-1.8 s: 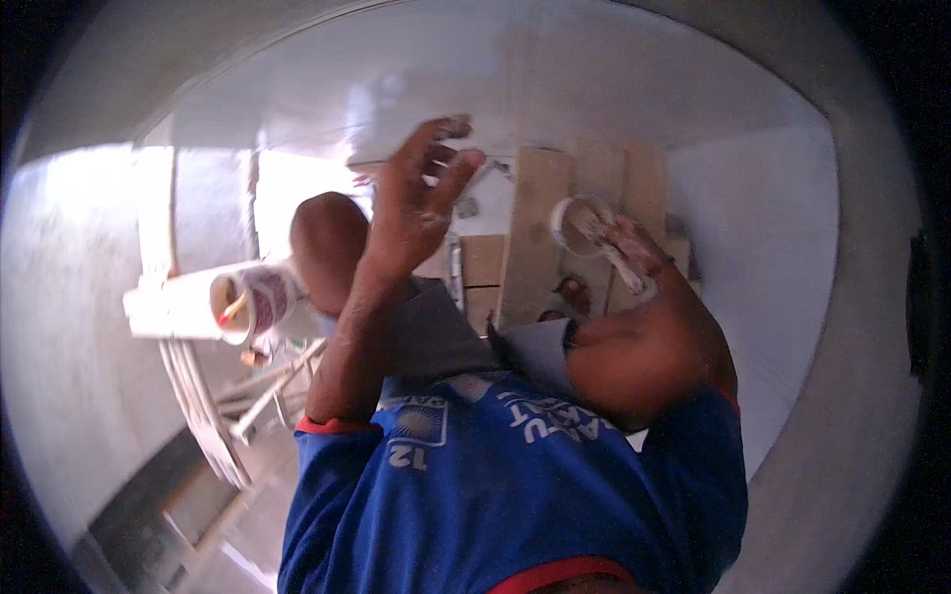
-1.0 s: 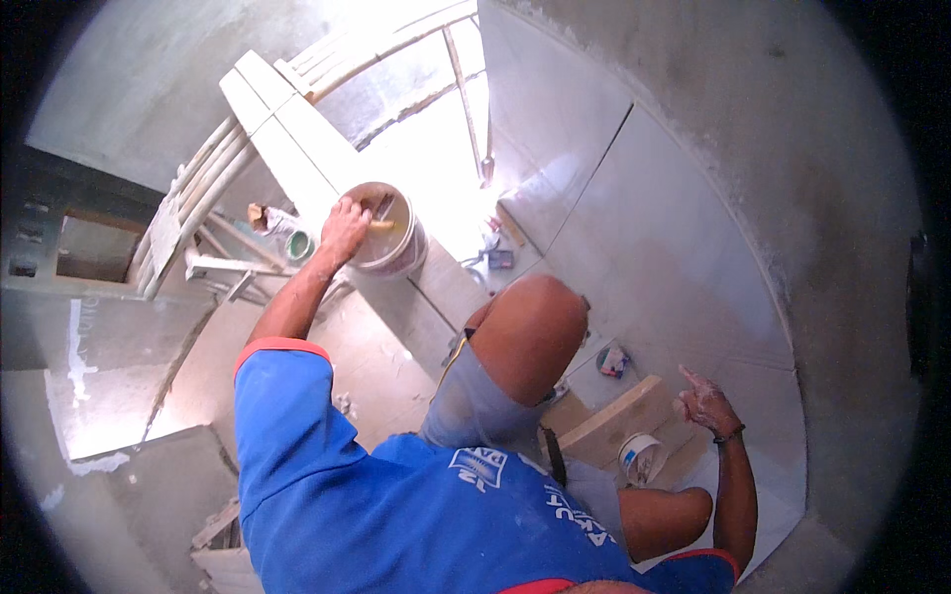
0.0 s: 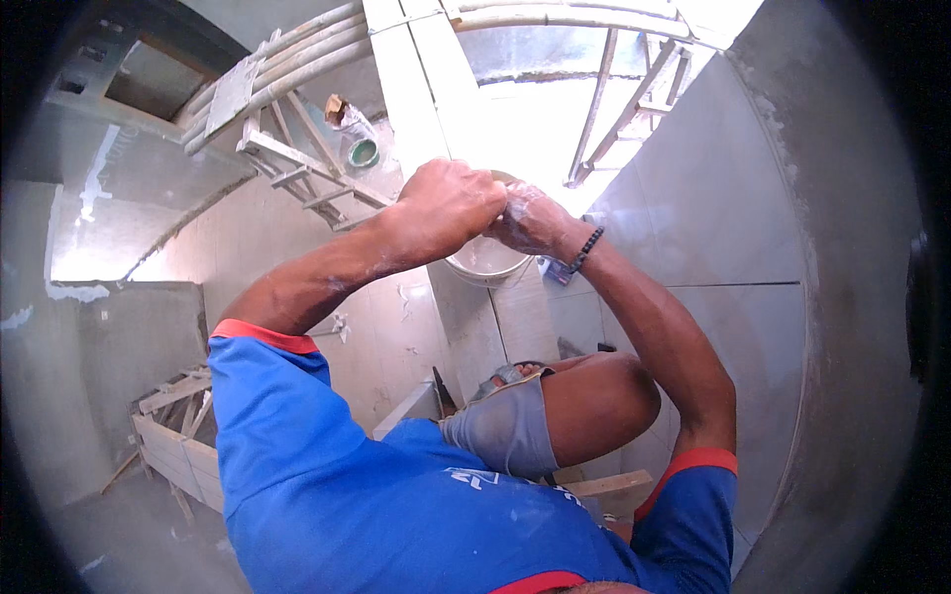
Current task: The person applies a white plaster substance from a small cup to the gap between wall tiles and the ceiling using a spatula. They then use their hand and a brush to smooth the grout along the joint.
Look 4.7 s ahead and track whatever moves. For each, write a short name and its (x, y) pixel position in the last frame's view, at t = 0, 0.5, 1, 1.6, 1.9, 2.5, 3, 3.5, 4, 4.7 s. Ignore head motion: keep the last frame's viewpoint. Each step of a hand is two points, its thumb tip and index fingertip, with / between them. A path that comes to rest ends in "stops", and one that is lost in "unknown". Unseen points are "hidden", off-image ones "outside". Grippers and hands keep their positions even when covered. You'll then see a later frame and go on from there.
wooden paintbrush with red-tipped handle: (495, 230) (514, 215) (795, 114) (793, 124) (792, 113) (721, 13) (741, 41) (750, 54) (785, 103) (830, 269)
left hand: (480, 210)/(481, 196) (400, 234)/(388, 223) (452, 275)/(430, 269) (459, 281)/(431, 272) (455, 282)/(427, 274) (459, 280)/(428, 270) (459, 283)/(428, 275) (448, 278)/(427, 277) (461, 282)/(432, 273) (451, 297)/(424, 285)
right hand: (481, 230)/(476, 206) (512, 226)/(514, 218) (757, 113)/(760, 98) (781, 131)/(784, 121) (785, 123)/(783, 110) (705, 24)/(710, 18) (723, 34)/(732, 34) (733, 48)/(744, 44) (778, 109)/(783, 104) (819, 288)/(817, 271)

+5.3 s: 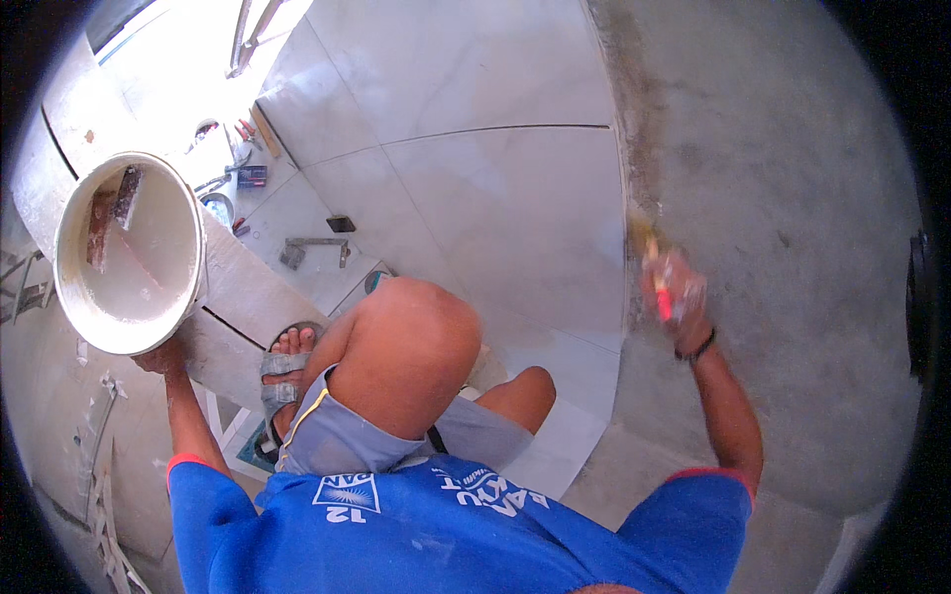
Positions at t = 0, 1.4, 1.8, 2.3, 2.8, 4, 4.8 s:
wooden paintbrush with red-tipped handle: (654, 270) (656, 278) (671, 289) (662, 301) (660, 346) (643, 315) (649, 253)
left hand: (159, 312)/(138, 318) (141, 297)/(125, 314) (134, 297)/(113, 322) (133, 298)/(112, 320) (132, 299)/(112, 321) (144, 297)/(122, 313) (156, 305)/(129, 313)
right hand: (650, 271)/(650, 259) (644, 294)/(648, 285) (656, 316)/(658, 308) (649, 315)/(654, 305) (659, 342)/(660, 333) (640, 324)/(642, 317) (646, 265)/(648, 255)

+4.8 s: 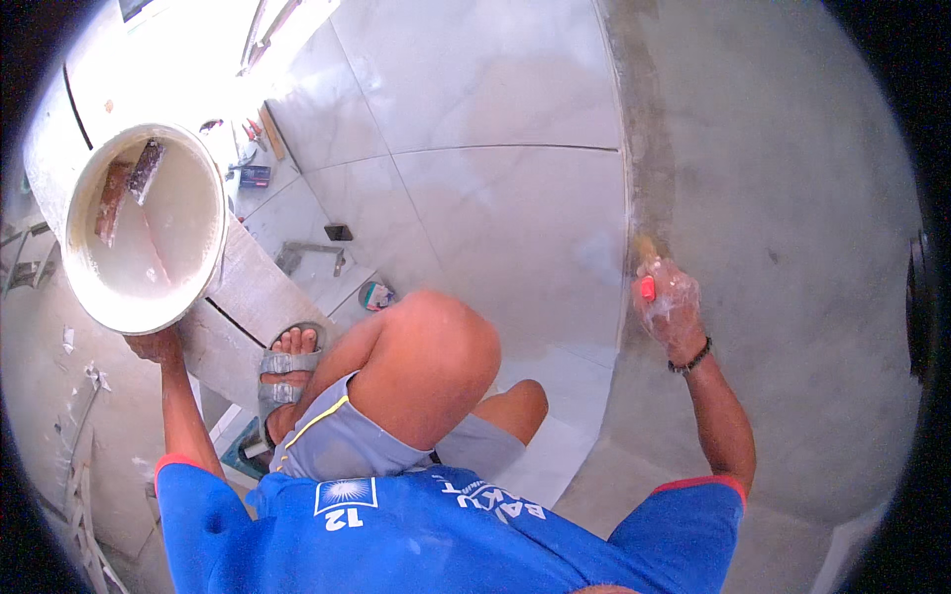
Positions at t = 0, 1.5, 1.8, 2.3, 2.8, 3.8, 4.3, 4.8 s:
wooden paintbrush with red-tipped handle: (646, 267) outside hidden hidden outside outside (716, 155) (641, 387)
left hand: (154, 296)/(125, 302) (162, 298)/(127, 308) (160, 287)/(129, 301) (160, 295)/(127, 310) (153, 299)/(126, 307) (172, 310)/(139, 318) (161, 300)/(132, 304) (137, 289)/(112, 303)
right hand: (643, 278)/(645, 269) outside unknown

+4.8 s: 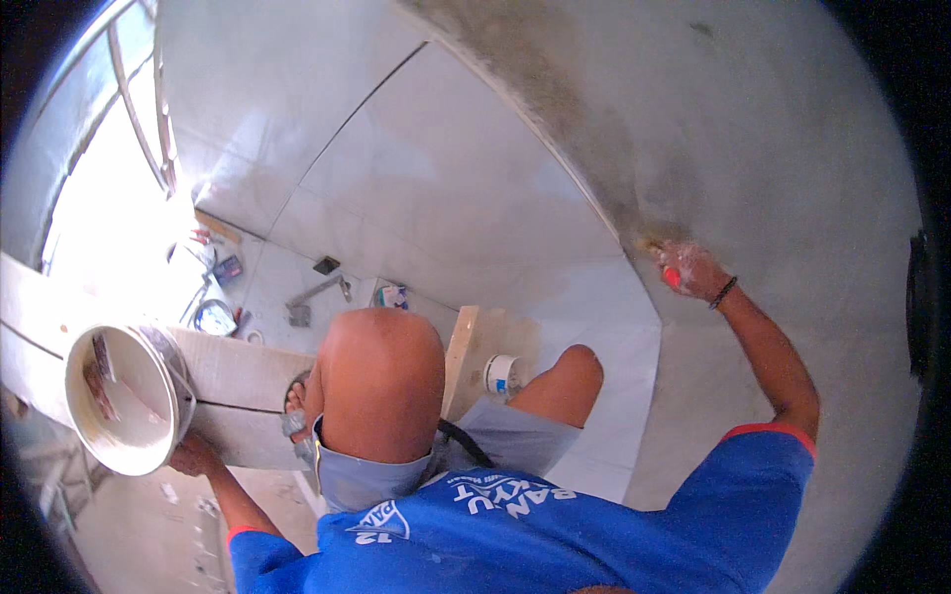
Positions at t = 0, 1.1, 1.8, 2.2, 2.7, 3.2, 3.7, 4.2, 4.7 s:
wooden paintbrush with red-tipped handle: (661, 260) (631, 280) (532, 215) (543, 262) (611, 297) (542, 242) (489, 131) (244, 41) (424, 130)
left hand: (176, 426)/(165, 448) (231, 426)/(211, 417) (223, 311)/(214, 296) (235, 296)/(228, 285) (239, 314)/(232, 305) (243, 372)/(225, 355) (250, 390)/(218, 368) (253, 388)/(222, 369) (258, 390)/(229, 371)
right hand: (669, 265)/(665, 255) (618, 289)/(627, 276) (526, 228)/(533, 210) (536, 287)/(540, 265) (608, 302)/(614, 286) (532, 252)/(541, 234) (471, 160)/(483, 128) (222, 49)/(224, 24) (409, 143)/(419, 121)

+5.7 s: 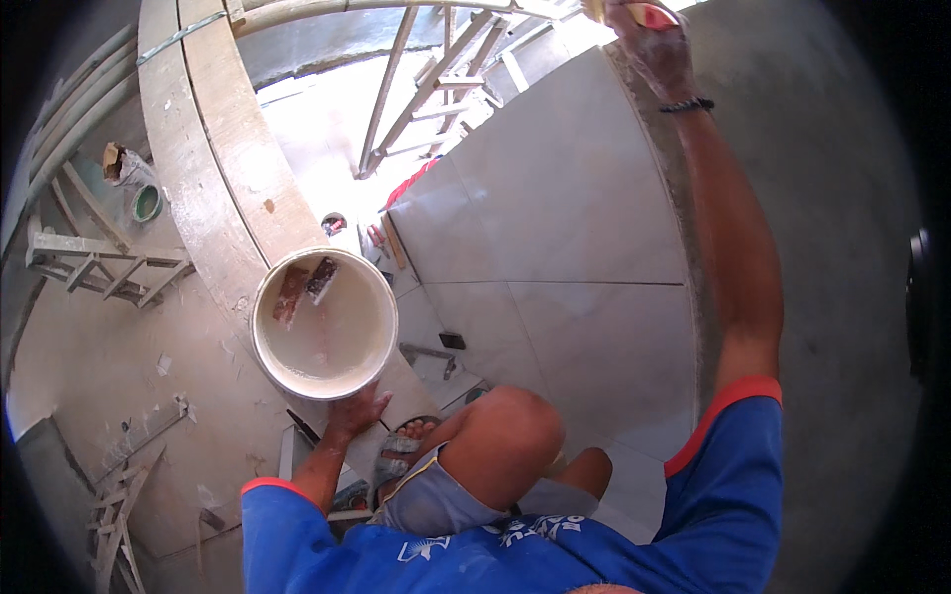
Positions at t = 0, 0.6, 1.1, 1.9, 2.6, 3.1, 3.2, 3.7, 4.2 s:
wooden paintbrush with red-tipped handle: (627, 12) outside (627, 4) (563, 36) (634, 26) (722, 398) (716, 457) (624, 388) (332, 321)
right hand: (601, 25)/(604, 16) outside (610, 2)/(615, 1) (568, 36)/(568, 30) (639, 46)/(637, 38) (714, 408)/(722, 401) (708, 464)/(715, 456) (617, 397)/(621, 383) (335, 338)/(331, 323)

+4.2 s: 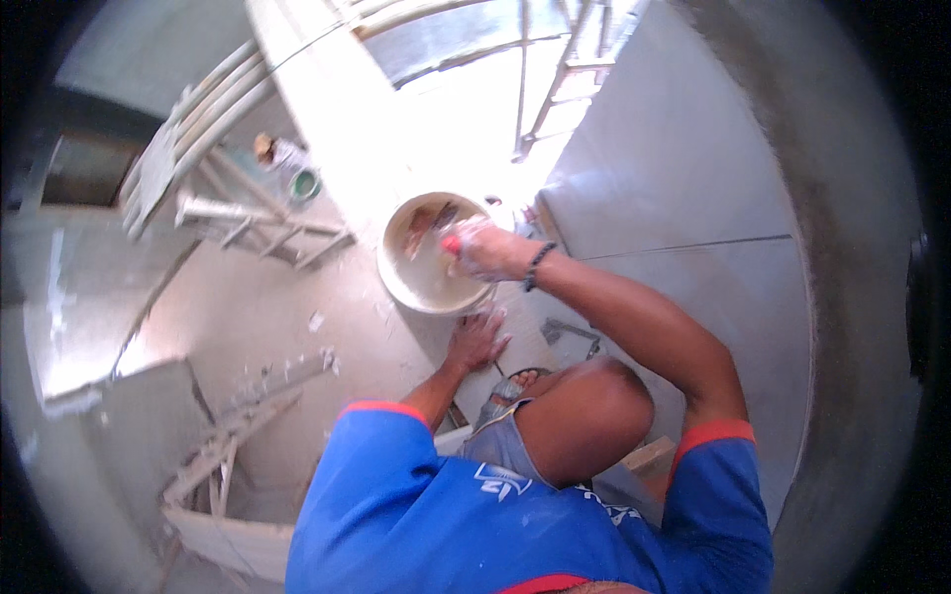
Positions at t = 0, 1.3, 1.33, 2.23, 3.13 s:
wooden paintbrush with red-tipped handle: (450, 249) (427, 286) stops
right hand: (452, 265)/(451, 252) (448, 279)/(448, 277) (446, 277)/(446, 275) (429, 272)/(434, 278) (718, 291)/(758, 248)

